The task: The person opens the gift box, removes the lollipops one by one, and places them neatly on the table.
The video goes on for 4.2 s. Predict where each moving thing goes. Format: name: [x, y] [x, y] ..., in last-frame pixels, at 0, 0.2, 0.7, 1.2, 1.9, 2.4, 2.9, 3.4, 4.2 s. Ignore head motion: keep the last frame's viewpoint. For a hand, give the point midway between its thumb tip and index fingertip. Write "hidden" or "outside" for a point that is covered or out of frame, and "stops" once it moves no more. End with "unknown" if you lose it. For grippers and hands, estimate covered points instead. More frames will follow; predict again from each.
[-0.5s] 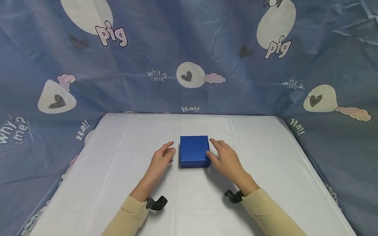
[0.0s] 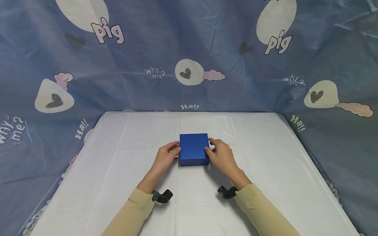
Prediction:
blue gift box lid: [194, 147] [194, 147] [194, 146] [194, 146] [194, 145] [194, 142] [190, 138] [182, 135] [164, 135]
left hand: [175, 145] [177, 145] [177, 146] [177, 146] [177, 144] [176, 142] [171, 136] [163, 133] [141, 133]
right hand: [203, 143] [203, 142] [203, 142] [202, 141] [203, 140] [203, 137] [200, 134] [194, 132] [177, 134]

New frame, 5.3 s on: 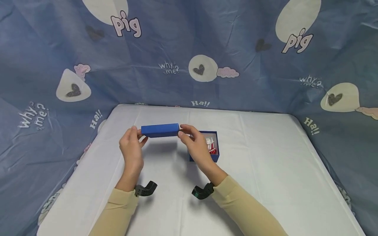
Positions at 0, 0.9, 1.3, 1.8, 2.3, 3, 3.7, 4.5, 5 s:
blue gift box lid: [160, 130] [157, 136] [155, 138] [153, 142] [152, 144] stops
left hand: [135, 130] [134, 137] [133, 140] [133, 145] [133, 145] [133, 146] [137, 136] [165, 137] [181, 140]
right hand: [175, 129] [169, 134] [166, 139] [164, 146] [163, 148] [162, 148] [157, 145] [181, 135] [194, 134]

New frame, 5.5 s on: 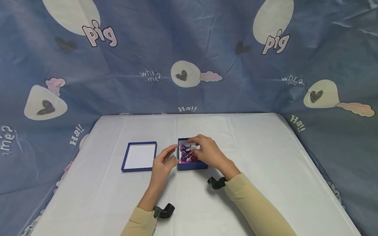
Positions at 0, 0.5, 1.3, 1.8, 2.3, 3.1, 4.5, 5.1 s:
purple lollipop: hidden [187, 148] [186, 149] [185, 148] [186, 148] [186, 148] [194, 146] [203, 142]
right hand: [186, 145] [189, 146] [191, 149] [188, 150] [186, 149] [188, 148] [198, 140] [208, 137]

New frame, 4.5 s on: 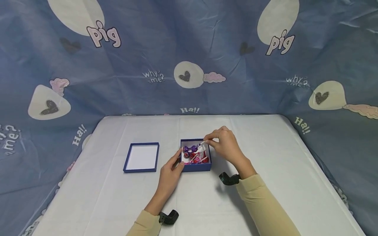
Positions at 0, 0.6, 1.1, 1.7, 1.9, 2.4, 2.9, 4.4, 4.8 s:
purple lollipop: [197, 147] [206, 143] [216, 141] [221, 144] [222, 144] [222, 148] stops
right hand: [201, 141] [211, 138] [221, 137] [226, 139] [227, 140] [228, 143] [227, 147] [232, 144] [231, 141]

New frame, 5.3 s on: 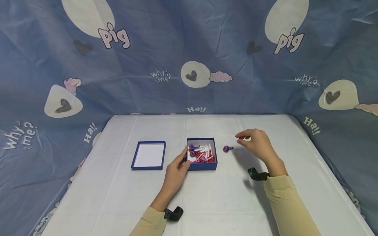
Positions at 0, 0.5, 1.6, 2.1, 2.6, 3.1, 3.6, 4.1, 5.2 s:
purple lollipop: hidden hidden hidden hidden [201, 160] [199, 160] [197, 160] [199, 158] [205, 148]
right hand: [233, 139] [223, 142] [205, 154] [203, 158] [204, 158] [200, 157] [199, 156] [199, 153] [206, 143]

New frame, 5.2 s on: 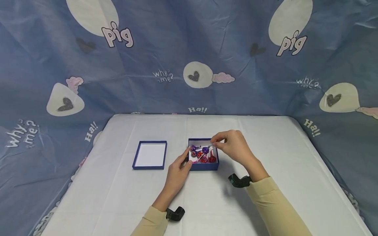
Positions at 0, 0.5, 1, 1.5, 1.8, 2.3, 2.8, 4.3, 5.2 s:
purple lollipop: [207, 148] [215, 145] [225, 143] [230, 148] [233, 150] [233, 153] [232, 156] stops
right hand: [208, 143] [216, 140] [228, 139] [233, 143] [236, 146] [236, 149] [235, 152] [236, 156] [236, 156]

